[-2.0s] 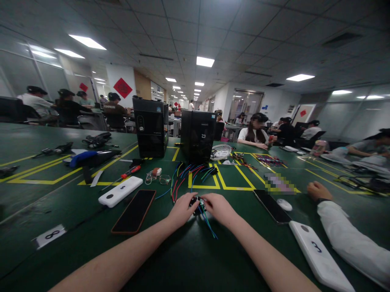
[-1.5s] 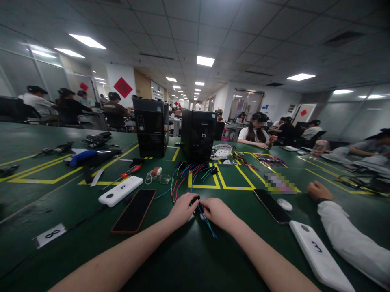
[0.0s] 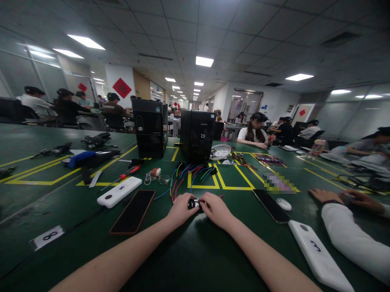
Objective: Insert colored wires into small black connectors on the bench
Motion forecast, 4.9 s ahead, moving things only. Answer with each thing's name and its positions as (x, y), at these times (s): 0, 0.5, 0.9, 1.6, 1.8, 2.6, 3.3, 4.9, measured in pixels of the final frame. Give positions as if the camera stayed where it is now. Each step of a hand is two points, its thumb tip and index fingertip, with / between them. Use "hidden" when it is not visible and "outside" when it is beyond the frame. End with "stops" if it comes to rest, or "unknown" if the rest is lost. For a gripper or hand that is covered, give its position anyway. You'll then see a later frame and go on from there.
small black connector with colored wires: (194, 204) (195, 205) (196, 204) (198, 204) (197, 204) (195, 202) (198, 205) (252, 199)
left hand: (198, 207)/(196, 199) (199, 208)/(197, 201) (199, 210)/(197, 202) (198, 208)/(197, 200) (198, 208)/(197, 200) (194, 205)/(196, 194) (197, 209)/(201, 193) (198, 211)/(202, 196)
right hand: (202, 202)/(199, 203) (200, 201)/(198, 200) (205, 192)/(201, 191) (206, 200)/(203, 200) (206, 198)/(203, 199) (213, 216)/(211, 213) (203, 205)/(204, 199) (252, 189)/(257, 194)

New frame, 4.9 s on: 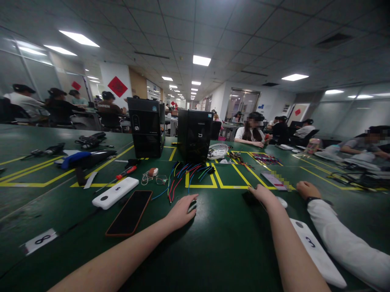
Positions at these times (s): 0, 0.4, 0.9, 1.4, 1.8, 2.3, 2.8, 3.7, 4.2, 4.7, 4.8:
small black connector with colored wires: (249, 197) (249, 197) (249, 197) (248, 197) (249, 197) (249, 197) (249, 197) (248, 197) (247, 197) (247, 196) (237, 196)
left hand: (195, 210)/(199, 195) (195, 210)/(200, 200) (195, 211)/(200, 202) (196, 210)/(200, 203) (196, 210)/(200, 203) (195, 210)/(200, 203) (196, 211)/(201, 204) (196, 211)/(200, 205) (196, 211)/(200, 206) (196, 211)/(201, 206) (196, 210)/(200, 202)
right hand: (249, 188)/(254, 193) (251, 190)/(249, 188) (250, 190)/(247, 189) (249, 196)/(246, 197) (259, 188)/(257, 188) (256, 193)/(251, 191) (255, 193)/(250, 192) unknown

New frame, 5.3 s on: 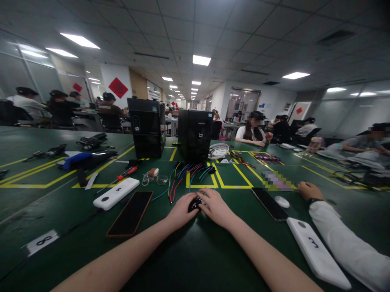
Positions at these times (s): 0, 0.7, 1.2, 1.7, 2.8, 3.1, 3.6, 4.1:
left hand: (197, 210)/(199, 195) (194, 208)/(196, 200) (196, 208)/(196, 200) (195, 208)/(195, 198) (198, 211)/(199, 203) (198, 213)/(199, 204) (199, 211)/(199, 202) (197, 211)/(198, 197)
right hand: (200, 206)/(195, 194) (193, 210)/(191, 199) (203, 198)/(199, 197) (204, 201)/(199, 198) (201, 201)/(198, 201) (203, 202)/(199, 201) (205, 199)/(202, 199) (210, 225)/(207, 221)

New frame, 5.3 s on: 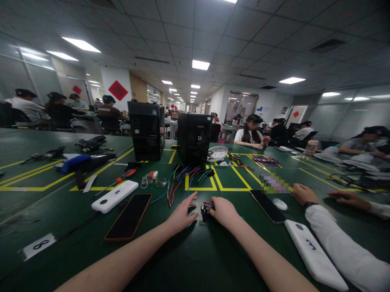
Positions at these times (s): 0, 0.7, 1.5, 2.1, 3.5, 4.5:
small black connector with colored wires: (206, 210) (238, 203) (251, 201) stops
left hand: (196, 214)/(198, 192) (197, 214)/(200, 200) (197, 214)/(201, 201) (197, 214)/(201, 201) (198, 214)/(201, 203) (199, 214)/(202, 208)
right hand: (212, 208)/(212, 207) (243, 209)/(241, 202) (255, 191)/(252, 188) (254, 197)/(249, 195) (256, 194)/(256, 199) (257, 199)/(254, 199)

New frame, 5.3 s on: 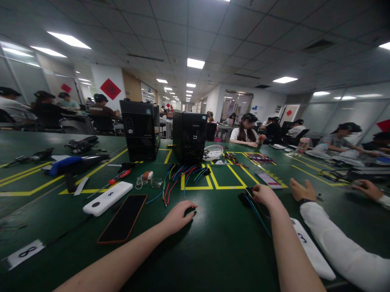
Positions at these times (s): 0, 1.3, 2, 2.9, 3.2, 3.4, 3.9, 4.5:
small black connector with colored wires: (245, 198) (214, 196) (188, 208) (190, 207) stops
left hand: (194, 213)/(198, 208) (192, 215)/(194, 195) (192, 216)/(193, 195) (191, 212)/(192, 193) (191, 212)/(192, 193) (191, 211)/(191, 193) (193, 214)/(194, 195) (194, 215)/(196, 196)
right hand: (254, 192)/(251, 192) (223, 195)/(214, 193) (194, 208)/(190, 209) (200, 205)/(197, 204) (201, 199)/(198, 201) (198, 209)/(195, 209) (196, 204)/(194, 205) (197, 203)/(195, 204)

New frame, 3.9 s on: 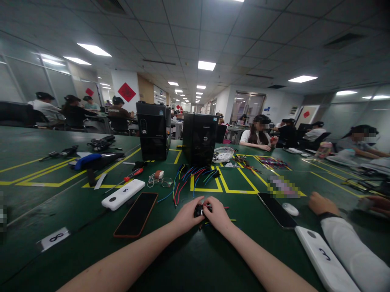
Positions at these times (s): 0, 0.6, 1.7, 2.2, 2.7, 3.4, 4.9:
small black connector with colored wires: (202, 210) (202, 210) (203, 211) (202, 210) (203, 210) (208, 212) (257, 203)
left hand: (203, 217)/(205, 198) (204, 218)/(206, 199) (203, 216)/(203, 194) (202, 215)/(203, 194) (202, 215)/(204, 203) (204, 216)/(207, 206) (204, 217)/(209, 212)
right hand: (206, 207)/(204, 208) (207, 206)/(205, 207) (211, 203)/(210, 205) (216, 227)/(210, 220) (216, 225)/(207, 218) (217, 208)/(208, 200) (262, 199)/(257, 197)

